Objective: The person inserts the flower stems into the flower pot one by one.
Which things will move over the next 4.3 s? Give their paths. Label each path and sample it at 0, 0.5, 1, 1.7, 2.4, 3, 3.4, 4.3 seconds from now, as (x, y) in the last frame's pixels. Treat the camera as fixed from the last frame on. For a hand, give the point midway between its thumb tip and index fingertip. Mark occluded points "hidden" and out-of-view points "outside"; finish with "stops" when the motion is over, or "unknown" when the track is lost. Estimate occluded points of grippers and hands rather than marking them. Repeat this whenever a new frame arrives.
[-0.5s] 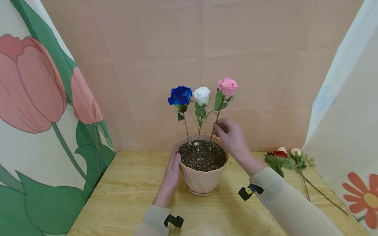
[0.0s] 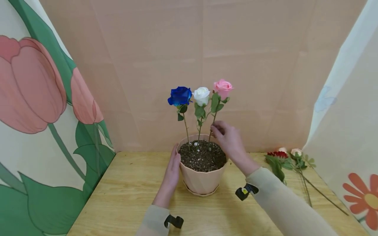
right hand: (218, 127) (217, 129) (216, 132) (217, 131) (218, 132) (235, 134) (244, 136) (264, 146)

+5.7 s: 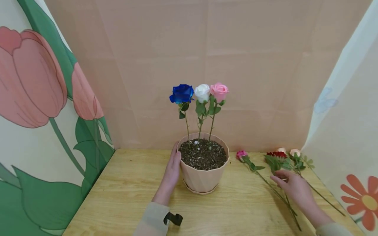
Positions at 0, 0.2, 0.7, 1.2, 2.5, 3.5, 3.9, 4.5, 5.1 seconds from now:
magenta rose: (253, 167) (253, 167) (253, 167) (253, 167) (256, 163) (264, 128) (265, 116) (269, 97) (243, 94)
right hand: (279, 174) (279, 175) (280, 179) (277, 181) (277, 183) (273, 156) (267, 146) (258, 131) (236, 129)

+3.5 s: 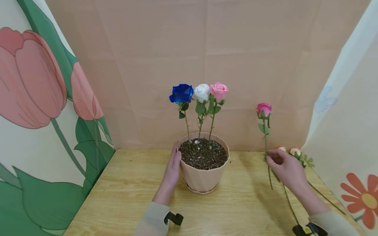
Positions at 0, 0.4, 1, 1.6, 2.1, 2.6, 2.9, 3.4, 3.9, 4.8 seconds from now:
magenta rose: (265, 128) (265, 117) (268, 97) (243, 93) (214, 101) (201, 106) (199, 111) (195, 116) (192, 118) (190, 119)
right hand: (273, 155) (267, 145) (258, 130) (236, 128) (212, 133) (202, 133) (201, 136) (200, 138) (199, 140) (197, 141)

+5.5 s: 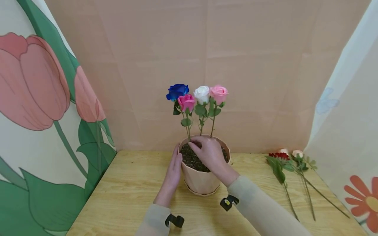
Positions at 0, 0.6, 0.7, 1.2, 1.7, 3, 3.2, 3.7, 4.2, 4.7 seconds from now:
right hand: (196, 142) (196, 141) (198, 141) (215, 143) (244, 147) (294, 169) (294, 174) (294, 182) (293, 188) (292, 190)

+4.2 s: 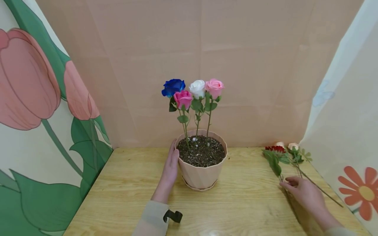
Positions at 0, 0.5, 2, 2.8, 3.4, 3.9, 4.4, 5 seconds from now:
red sunflower: (274, 163) (274, 163) (273, 160) (270, 141) (264, 128) (264, 119) (261, 108) (235, 104)
right hand: (289, 181) (289, 183) (288, 178) (279, 164) (272, 154) (269, 146) (259, 135) (235, 130)

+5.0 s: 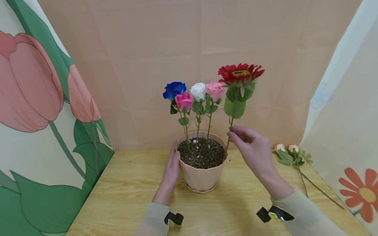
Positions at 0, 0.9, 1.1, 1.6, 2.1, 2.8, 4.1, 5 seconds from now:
red sunflower: (235, 106) (208, 110) (208, 110) (203, 118) (202, 121) stops
right hand: (236, 132) (211, 130) (210, 130) (208, 135) (208, 138) (206, 141) (211, 139) (249, 140)

